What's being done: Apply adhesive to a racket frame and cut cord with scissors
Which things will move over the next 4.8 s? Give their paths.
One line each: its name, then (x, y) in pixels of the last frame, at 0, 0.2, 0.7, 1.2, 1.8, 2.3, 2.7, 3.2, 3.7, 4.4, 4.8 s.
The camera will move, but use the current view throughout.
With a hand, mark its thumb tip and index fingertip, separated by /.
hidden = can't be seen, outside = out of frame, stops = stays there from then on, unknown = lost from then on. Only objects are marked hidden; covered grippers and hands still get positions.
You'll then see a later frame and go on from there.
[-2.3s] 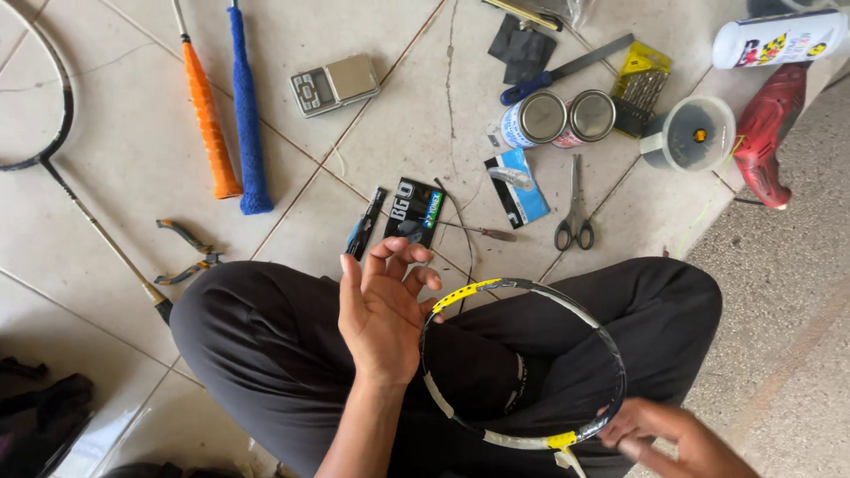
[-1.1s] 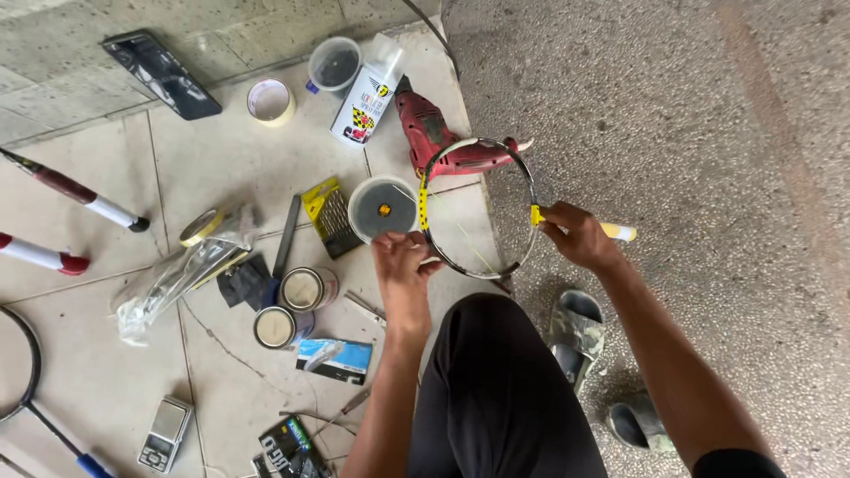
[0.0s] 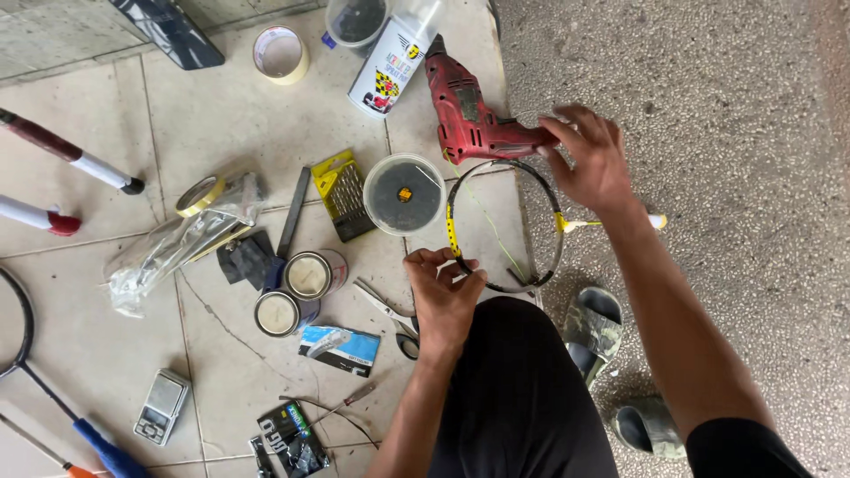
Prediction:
yellow and black racket frame: (505, 226) (504, 225) (504, 216) (502, 209) (477, 225) stops
red electric drill: (473, 117) (468, 112) (464, 107) (460, 95) stops
thin black cord: (335, 412) (335, 412) (335, 412) (335, 412) (335, 412) (335, 412) (335, 412) (319, 402) (343, 444) (267, 430) (271, 447)
left hand: (482, 271)/(439, 256) (479, 274)/(436, 261) (477, 262)/(435, 255) (475, 252)/(435, 246) (458, 283)/(420, 274) outside (176, 477)/(160, 475) (210, 458)/(198, 450) (251, 477)/outside outside/(236, 444) outside/(241, 467)
right hand: (542, 145)/(539, 119) (533, 147)/(520, 125) (533, 137)/(521, 115) (521, 125)/(509, 99) (537, 131)/(547, 86) (241, 428)/(216, 406) outside/(329, 464) (327, 452)/(351, 443) (298, 459)/(307, 466) outside outside/(213, 465)

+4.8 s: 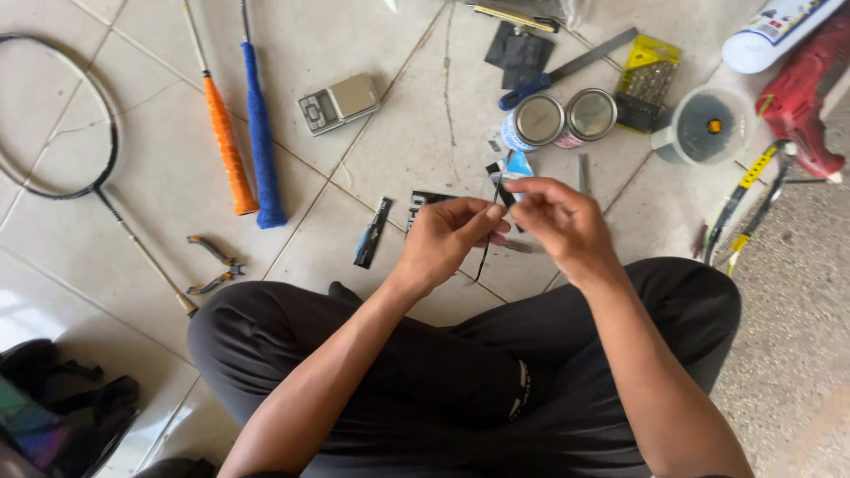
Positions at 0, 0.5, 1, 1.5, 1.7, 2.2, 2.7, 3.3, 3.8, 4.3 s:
grey-handled scissors: (583, 175) (583, 175) (583, 175) (583, 210) (577, 211) (684, 192) (569, 201) (537, 222) (519, 223) (519, 221)
thin black cord: (491, 223) (505, 259) (518, 245) (486, 254) (480, 254) (448, 242) (432, 221) (440, 229) (454, 237) (453, 237)
left hand: (501, 212)/(505, 215) (519, 248)/(524, 250) (519, 240)/(506, 172) (498, 237)/(483, 181) (495, 245)/(489, 206) (444, 228)/(453, 192) (425, 204)/(424, 174) (442, 201)/(449, 175) (457, 209)/(466, 181) (455, 208)/(465, 180)
right hand: (506, 211)/(502, 194) (536, 191)/(535, 195) (533, 208)/(534, 212) (583, 225)/(607, 234) (573, 237)/(608, 236) (691, 233)/(692, 223) (585, 224)/(576, 214) (551, 233)/(567, 206) (531, 239)/(554, 207) (530, 236)/(553, 203)

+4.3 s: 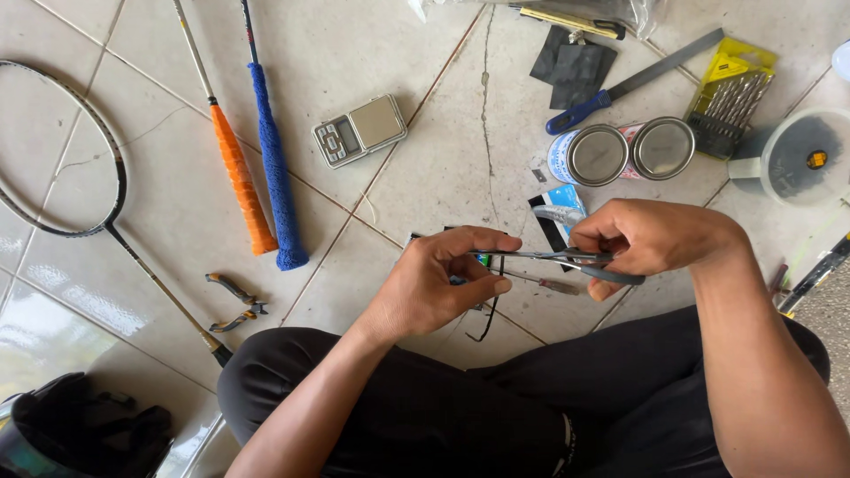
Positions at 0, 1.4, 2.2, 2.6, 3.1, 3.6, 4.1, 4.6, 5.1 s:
grey-handled scissors: (567, 260) (611, 237) (530, 187) (507, 223) (520, 237) (521, 228) (534, 210) (585, 244) (567, 256)
thin black cord: (497, 295) (477, 291) (476, 263) (468, 253) (449, 259) (447, 256) (450, 242) (466, 260) (482, 280)
left hand: (507, 285)/(517, 247) (481, 266)/(489, 205) (473, 239)/(433, 142) (455, 216)/(402, 148) (448, 234)/(421, 153) (448, 237)/(432, 156) (450, 218)/(431, 157) (472, 228)/(479, 210) (501, 257)/(510, 233)
right hand: (588, 298)/(617, 259) (627, 288)/(620, 255) (510, 236)/(544, 195) (515, 271)/(544, 256) (536, 264)/(547, 262) (536, 252)/(555, 261) (558, 229)/(587, 236) (607, 265)/(624, 268) (578, 282)/(610, 260)

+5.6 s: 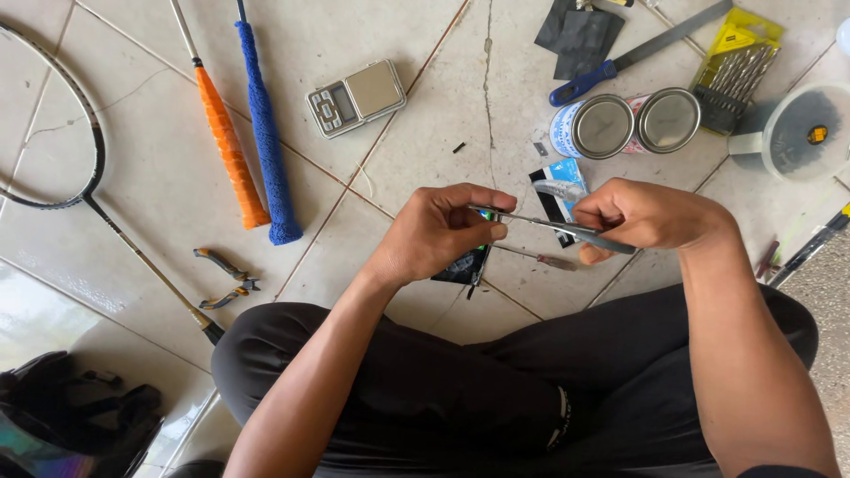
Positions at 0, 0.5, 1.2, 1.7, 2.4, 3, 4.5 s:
grey-handled scissors: (564, 228) (578, 223) (552, 204) (547, 177) (587, 191) (578, 210) (606, 226)
thin black cord: (483, 258) (476, 244) (454, 226) (457, 218) (457, 220) (470, 230) (489, 242)
left hand: (505, 231)/(514, 208) (489, 215)/(496, 184) (456, 189)/(439, 117) (457, 189)/(441, 124) (468, 183)/(472, 169) (477, 197)/(482, 173) (500, 218)/(507, 182)
right hand: (578, 257)/(616, 231) (594, 250)/(627, 234) (575, 230)/(599, 228) (565, 204)/(576, 211) (606, 221)/(627, 225) (600, 235)/(624, 239) (630, 250)/(650, 255)

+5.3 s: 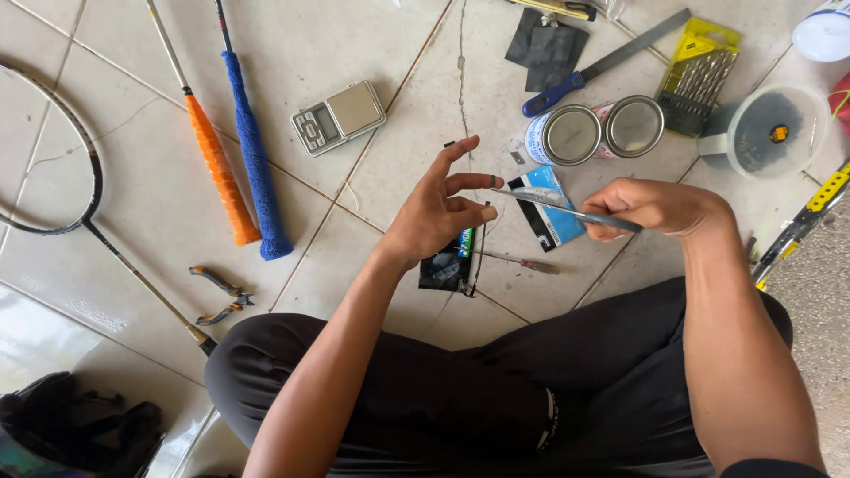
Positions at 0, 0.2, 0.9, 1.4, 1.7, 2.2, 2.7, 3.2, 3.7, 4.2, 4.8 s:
grey-handled scissors: (574, 212) (578, 205) (589, 196) (515, 178) (532, 179) (560, 170) (601, 215) (563, 226) (559, 227) stops
thin black cord: (481, 252) (481, 250) (497, 241) (493, 225) (497, 216) (486, 220) (477, 241) (497, 256) (492, 255) stops
left hand: (492, 213)/(477, 141) (491, 214)/(478, 144) (497, 211)/(485, 155) (490, 194)/(464, 147) (470, 177)/(449, 138) (485, 196)/(467, 162) (485, 207)/(491, 184) (510, 237)/(516, 213) (506, 236)/(512, 215) (503, 239)/(511, 212) (500, 237)/(506, 209)
right hand: (597, 235)/(616, 234) (594, 226)/(614, 229) (590, 221)/(576, 213) (486, 234)/(527, 193) (492, 227)/(530, 192) (552, 231)/(547, 196) (612, 243)/(629, 237) (583, 254)/(610, 240) (580, 254)/(619, 226) (577, 254)/(609, 235) (575, 258)/(612, 229)

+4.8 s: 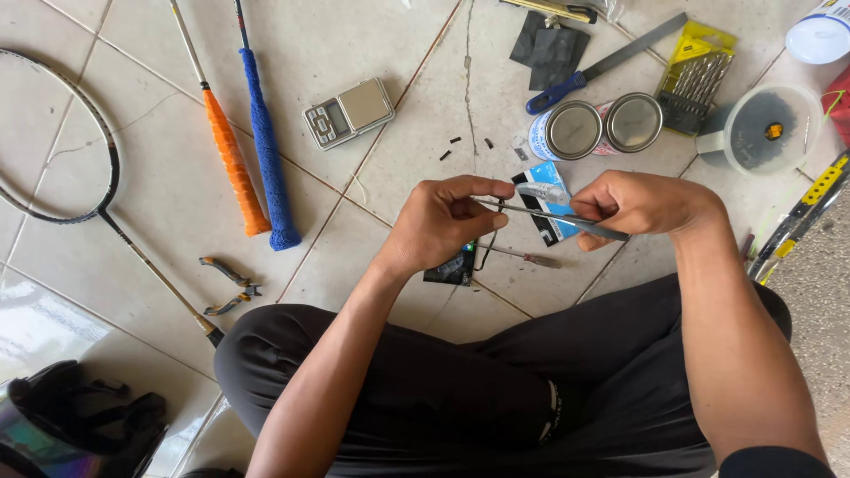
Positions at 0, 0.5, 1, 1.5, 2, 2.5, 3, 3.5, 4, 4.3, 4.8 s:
grey-handled scissors: (555, 218) (577, 216) (582, 213) (561, 216) (553, 215) (548, 218) (552, 218) (553, 206) (466, 197) (461, 193) (456, 193)
thin black cord: (494, 236) (482, 227) (478, 231) (489, 237) (488, 238) (486, 241) (475, 241) (435, 216) (426, 210) (422, 209) (419, 206)
left hand: (506, 220)/(512, 193) (489, 214)/(491, 164) (488, 209)/(497, 186) (500, 219)/(509, 193) (500, 219)/(509, 195) (498, 224)/(507, 197) (486, 217)/(495, 183) (440, 199)/(442, 146) (424, 195)/(387, 113) (422, 196)/(381, 115) (417, 192)/(379, 115)
right hand: (578, 247)/(613, 218) (596, 242)/(619, 232) (602, 237)/(624, 232) (579, 247)/(603, 231) (573, 246)/(605, 218) (567, 248)/(593, 225) (572, 248)/(595, 231) (568, 235)/(590, 228) (466, 221)/(486, 231) (453, 210)/(487, 220) (445, 206)/(484, 220)

